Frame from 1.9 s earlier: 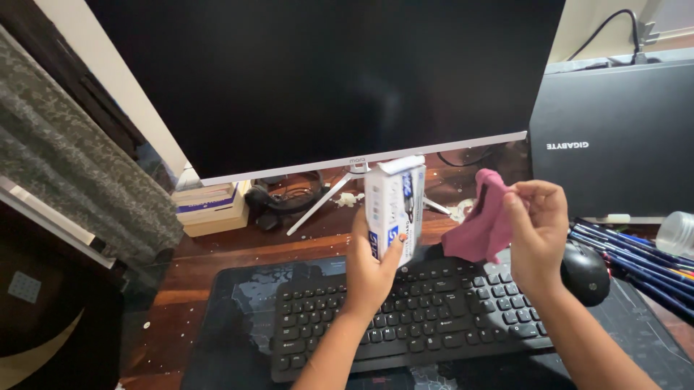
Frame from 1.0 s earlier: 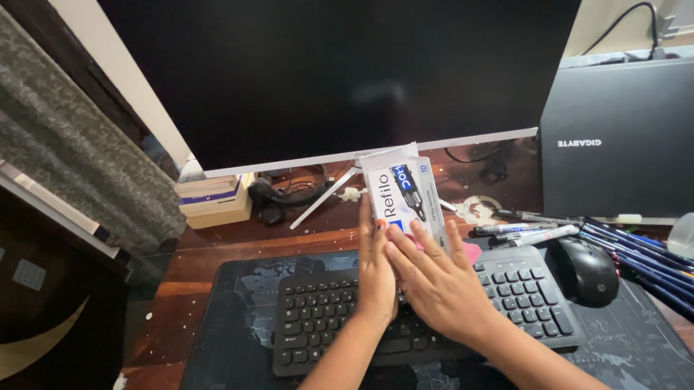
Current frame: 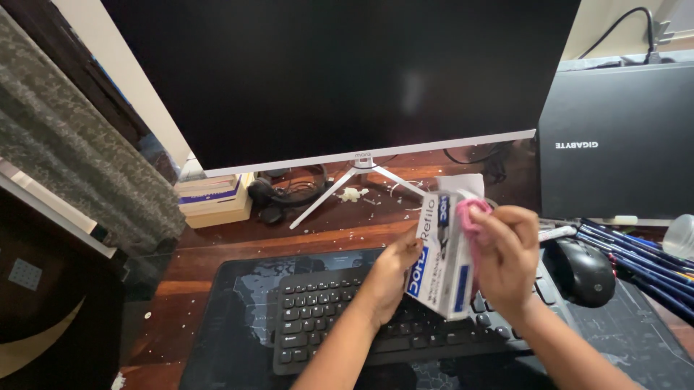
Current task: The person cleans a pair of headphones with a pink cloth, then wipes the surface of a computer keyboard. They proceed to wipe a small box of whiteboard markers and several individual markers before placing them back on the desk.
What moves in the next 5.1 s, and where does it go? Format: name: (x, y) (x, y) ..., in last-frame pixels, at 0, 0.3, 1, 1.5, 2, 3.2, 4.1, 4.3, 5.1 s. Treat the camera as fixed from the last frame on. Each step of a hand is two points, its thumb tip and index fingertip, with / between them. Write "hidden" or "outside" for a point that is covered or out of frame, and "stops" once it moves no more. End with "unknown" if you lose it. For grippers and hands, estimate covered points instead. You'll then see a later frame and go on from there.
pink cloth: (471, 217) (419, 260) (475, 236) (478, 252) (472, 276) (507, 258) (492, 248) (487, 258) (483, 251)
DOMS whiteboard marker box: (445, 251) (437, 244) (442, 265) (419, 229) (394, 227) (348, 233) stops
white marker with black cap: (519, 235) (519, 235) hidden hidden hidden hidden (425, 241) (433, 255) (427, 238)
left hand: (423, 242)/(439, 224) (388, 231)/(435, 236) (435, 252)/(448, 238) (437, 255)/(406, 195) (402, 261)/(412, 201) (389, 246)/(391, 232) (419, 252)/(426, 224) (411, 242)/(415, 235) (418, 253)/(421, 238)
right hand: (478, 229)/(474, 213) (436, 278)/(428, 265) (488, 223)/(479, 196) (513, 202)/(496, 191) (453, 228)/(458, 237) (503, 236)/(495, 221) (447, 254)/(435, 230) (476, 224)/(483, 212) (476, 213)/(494, 210)

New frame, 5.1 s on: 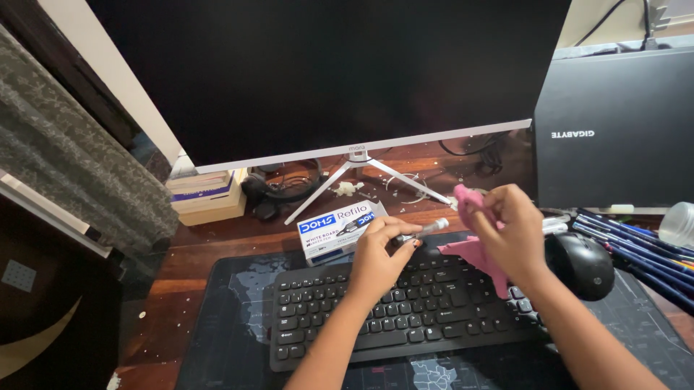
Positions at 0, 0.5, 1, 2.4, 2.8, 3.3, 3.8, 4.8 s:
pink cloth: (477, 244) (407, 215) (424, 240) (421, 294) (428, 290) (449, 236) (449, 234) (443, 238)
white marker with black cap: (421, 232) (409, 232) (385, 221) (383, 229) (375, 216) (431, 229) (426, 248) (447, 262)
left hand: (413, 247)/(416, 232) (412, 233)/(407, 226) (394, 219)/(393, 217) (354, 211)/(368, 210) (371, 216)/(383, 211) (423, 246)/(435, 251) (431, 256)/(438, 258) (452, 272)/(446, 265)
right hand: (470, 206)/(487, 203) (431, 254)/(421, 214) (439, 264)/(423, 219) (418, 252)/(398, 240) (424, 247)/(404, 244) (468, 218)/(457, 196) (448, 236)/(436, 213) (462, 217)/(456, 224)

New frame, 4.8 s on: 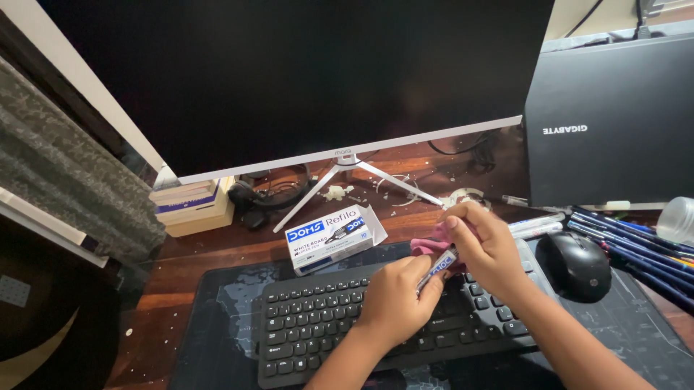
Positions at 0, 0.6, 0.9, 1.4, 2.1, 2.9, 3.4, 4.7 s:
pink cloth: (434, 243) (456, 246) (448, 244) (454, 252) (447, 251) (587, 230) (587, 231) (474, 226)
white marker with black cap: (438, 268) (437, 264) (427, 263) (455, 261) (426, 266) (385, 250) (388, 254) hidden
white marker with black cap: (534, 222) (534, 222) (534, 222) (534, 222) (534, 222) hidden hidden (428, 250)
left hand: (443, 278)/(436, 272) (435, 275)/(435, 266) (429, 271)/(427, 261) (443, 266)/(443, 282) (432, 268)/(419, 268) (387, 257)/(384, 244) (375, 254)/(384, 248) (405, 245)/(407, 238)
right hand: (452, 221)/(446, 228) (478, 199)/(466, 200) (448, 230)/(443, 232) (468, 207)/(465, 229) (442, 227)/(458, 245) (511, 232)/(502, 222) (507, 233)/(499, 224) (455, 229)/(465, 212)

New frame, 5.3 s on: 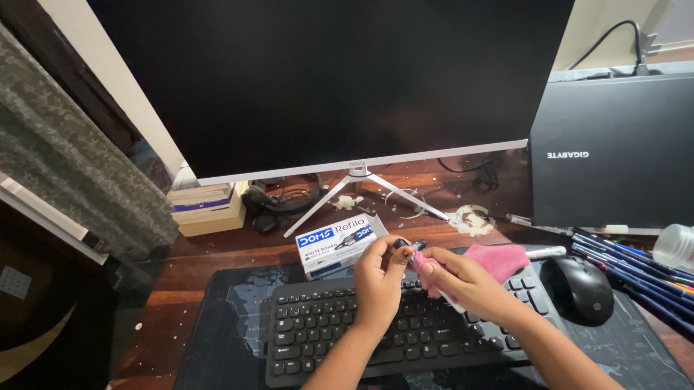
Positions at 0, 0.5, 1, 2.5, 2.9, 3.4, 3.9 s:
pink cloth: (488, 263) (479, 266) (491, 257) (449, 265) (455, 270) (445, 251) (480, 252)
white marker with black cap: (432, 277) (394, 252) (388, 244) (461, 282) (465, 300) (445, 255) (462, 250)
left hand: (411, 249)/(407, 248) (368, 231)/(381, 232) (390, 246)/(400, 234) (463, 294)/(448, 287) (460, 283)/(472, 313) (440, 269)/(442, 280) (447, 277)/(437, 266)
right hand: (425, 264)/(415, 272) (416, 273)/(413, 290) (436, 243)/(429, 249) (486, 228)/(493, 261) (489, 224)/(505, 264) (464, 237)/(442, 240) (478, 233)/(475, 220)

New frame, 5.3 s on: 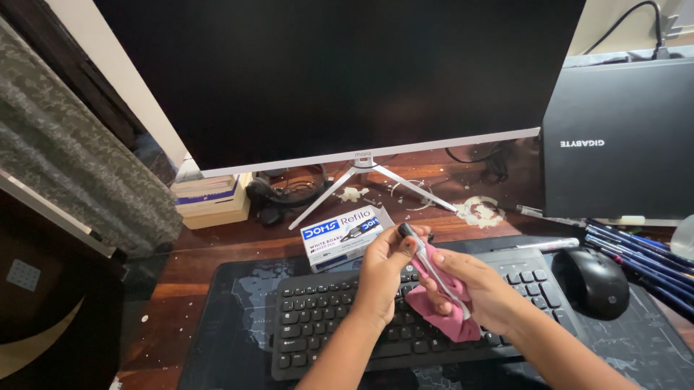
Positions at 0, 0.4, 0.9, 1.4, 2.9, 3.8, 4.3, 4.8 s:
pink cloth: (442, 303) (441, 311) (442, 311) (440, 312) (531, 266) (529, 258) (521, 259) (442, 259)
white marker with black cap: (432, 269) (403, 250) (416, 245) (405, 238) (400, 236) (356, 263) stops
white marker with black cap: (542, 246) (542, 246) (542, 246) (542, 246) hidden (431, 243) (428, 247) (412, 240)
left hand: (413, 239)/(420, 236) (378, 225)/(387, 221) (407, 236)/(420, 234) (402, 229)/(414, 237) (397, 253)/(401, 246) (434, 255)/(429, 229) (432, 248)/(420, 244) (417, 234)/(415, 242)
right hand: (439, 254)/(425, 272) (425, 262)/(421, 289) (438, 253)/(426, 274) (425, 267)/(420, 279) (537, 250)/(531, 240) (452, 255)/(455, 246) (448, 263)/(449, 247) (443, 272)/(430, 237)

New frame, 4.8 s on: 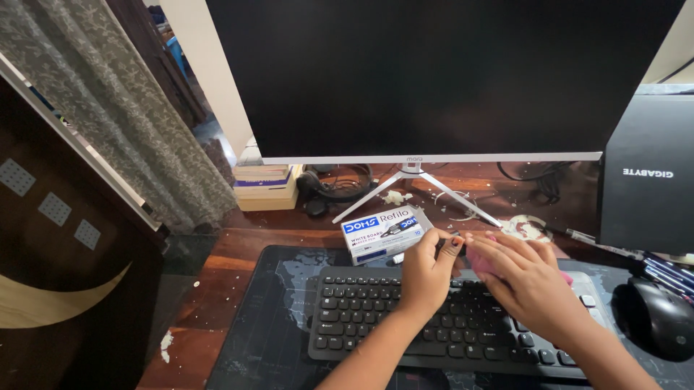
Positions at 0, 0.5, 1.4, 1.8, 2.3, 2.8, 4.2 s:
pink cloth: (485, 265) (485, 259) (509, 297) (499, 289) (506, 282) (527, 271) (528, 304)
white marker with black cap: (460, 242) (455, 245) (446, 252) (459, 241) (393, 209) (500, 278) (515, 275)
left hand: (461, 238)/(457, 247) (422, 219)/(430, 234) (416, 215)/(428, 232) (481, 256)/(481, 248) (400, 212)/(408, 212) (499, 293)/(485, 283) (502, 281)/(507, 307)
right hand: (485, 279)/(474, 243) (482, 271)/(485, 242) (470, 276)/(471, 255) (498, 259)/(484, 263) (510, 251)/(498, 250) (521, 246)/(521, 232) (524, 241)/(519, 234)

